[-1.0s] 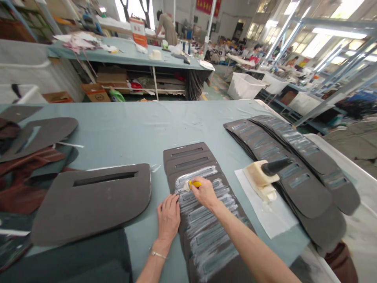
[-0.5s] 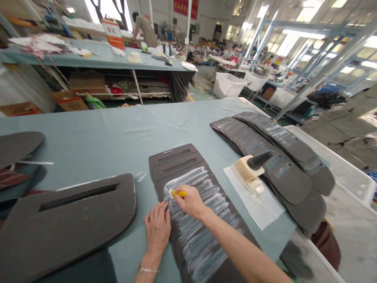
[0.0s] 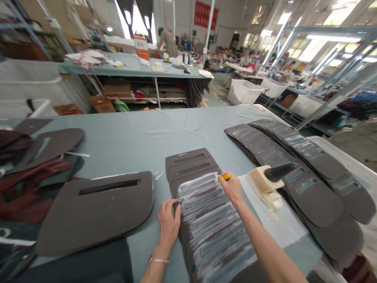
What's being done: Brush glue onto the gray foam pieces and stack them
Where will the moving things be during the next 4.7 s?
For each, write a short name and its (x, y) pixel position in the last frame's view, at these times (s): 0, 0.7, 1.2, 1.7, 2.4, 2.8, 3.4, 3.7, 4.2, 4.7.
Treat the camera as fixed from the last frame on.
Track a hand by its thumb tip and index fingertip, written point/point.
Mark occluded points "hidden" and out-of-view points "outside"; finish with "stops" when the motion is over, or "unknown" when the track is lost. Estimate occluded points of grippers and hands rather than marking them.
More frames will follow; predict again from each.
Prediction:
yellow-handled glue brush: (223, 178) (219, 165) (315, 214) (303, 210) (199, 169) (209, 162) (180, 170) (199, 159) (204, 152) (181, 155)
left hand: (178, 207)/(178, 202) (176, 191)/(178, 186) (176, 196)/(172, 198) (173, 200)/(171, 209) (173, 181)/(174, 176) (172, 181)/(173, 178) (172, 181)/(171, 176) (171, 175)/(171, 171) (170, 170)/(172, 167) (170, 170)/(171, 166)
right hand: (223, 177)/(221, 177) (220, 165)/(219, 165) (316, 211)/(311, 212) (304, 209)/(299, 208) (200, 168)/(200, 169) (208, 162)/(208, 162) (183, 169)/(182, 169) (201, 157)/(200, 158) (204, 151)/(203, 151) (182, 156)/(180, 156)

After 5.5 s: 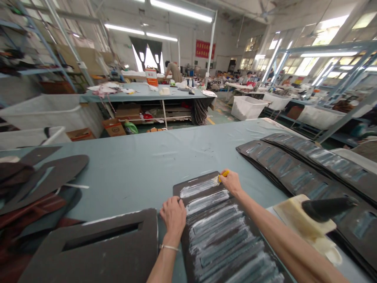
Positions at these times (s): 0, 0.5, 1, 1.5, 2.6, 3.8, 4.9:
yellow-handled glue brush: (223, 176) (192, 172) (210, 168) (221, 170) (220, 170) (189, 193) (219, 181)
left hand: (180, 201)/(179, 200) (180, 198)/(181, 192) (181, 197)/(181, 193) (181, 197)/(181, 193) (179, 198)/(180, 192) (182, 216)/(184, 208) (185, 214)/(184, 207)
right hand: (222, 176)/(220, 175) (190, 175)/(188, 174) (209, 170)/(207, 169) (225, 168)/(223, 167) (221, 170)/(218, 168) (193, 191)/(190, 190) (220, 181)/(217, 180)

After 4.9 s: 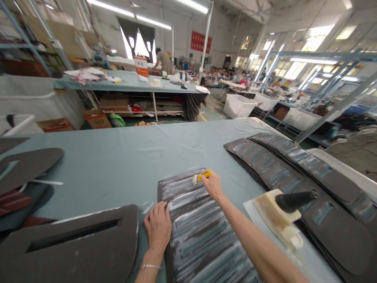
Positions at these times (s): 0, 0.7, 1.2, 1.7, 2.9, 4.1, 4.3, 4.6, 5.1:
yellow-handled glue brush: (202, 177) (176, 200) (211, 188) (178, 210) (215, 200) (181, 203) (215, 189) (198, 198) (194, 222)
left hand: (167, 209)/(167, 203) (161, 220)/(165, 214) (165, 224)/(168, 216) (168, 234)/(171, 224) (169, 236)/(172, 224) (166, 227)/(169, 217) (165, 229)/(168, 218) (159, 230)/(162, 219) (169, 259)/(173, 246)
right hand: (203, 177)/(201, 176) (181, 197)/(179, 198) (211, 188)/(209, 188) (185, 208)/(181, 208) (217, 202)/(213, 201) (186, 204)/(181, 202) (216, 190)/(213, 188) (201, 199)/(198, 198) (191, 226)/(187, 225)

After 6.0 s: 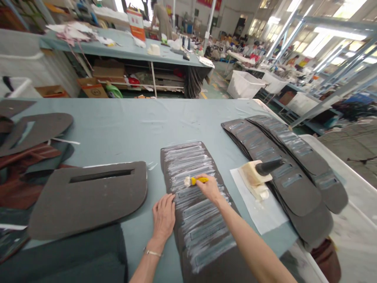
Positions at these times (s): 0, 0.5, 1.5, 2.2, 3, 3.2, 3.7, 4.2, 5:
yellow-handled glue brush: (196, 181) (190, 197) (187, 198) (193, 218) (195, 224) (189, 231) (223, 221) (249, 210) (243, 236)
left hand: (174, 206)/(176, 197) (173, 215)/(176, 207) (173, 222)/(178, 213) (173, 232)/(175, 221) (178, 240)/(182, 234) (178, 240)/(182, 234) (173, 246)/(178, 235) (183, 264)/(187, 251) (191, 280)/(192, 268)
right hand: (200, 182)/(196, 181) (193, 198)/(189, 197) (187, 202)/(183, 201) (197, 219)/(193, 218) (198, 226)/(194, 226) (192, 231)/(188, 229) (227, 222)/(223, 221) (249, 211)/(245, 210) (243, 238)/(238, 235)

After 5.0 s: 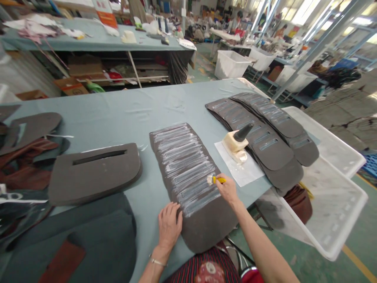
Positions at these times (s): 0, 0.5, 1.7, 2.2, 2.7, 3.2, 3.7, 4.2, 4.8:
yellow-handled glue brush: (216, 180) (224, 179) (222, 164) (220, 155) (222, 158) (238, 165) (358, 147) (303, 75) (256, 85)
bunch of slotted gray foam pieces: (200, 196) (200, 196) (200, 196) (200, 196) (201, 189) (216, 197) (319, 181) (289, 105) (249, 106)
left hand: (179, 213)/(181, 207) (179, 213)/(180, 207) (169, 194)/(164, 193) unknown
right hand: (216, 181)/(213, 181) (220, 183)/(218, 182) (219, 166)/(217, 164) (213, 168)/(213, 160) (213, 169)/(216, 164) (230, 174)/(229, 172) (331, 156)/(333, 155) (289, 88)/(291, 85) (249, 95)/(251, 91)

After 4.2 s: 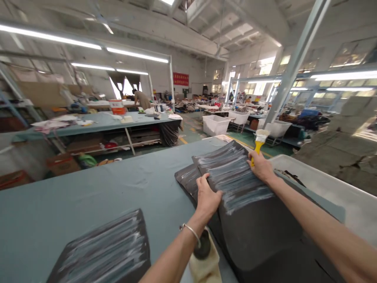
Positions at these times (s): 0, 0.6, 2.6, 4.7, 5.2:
yellow-handled glue brush: (258, 147) (218, 152) (266, 162) hidden hidden
bunch of slotted gray foam pieces: (247, 200) (209, 181) outside stops
bunch of slotted gray foam pieces: (103, 258) (103, 258) (227, 250) hidden outside
left hand: (219, 191)/(210, 175) (189, 184)/(185, 182) (189, 264)/(179, 228) unknown
right hand: (249, 161)/(250, 157) (214, 163)/(215, 160) (255, 188)/(254, 179) unknown

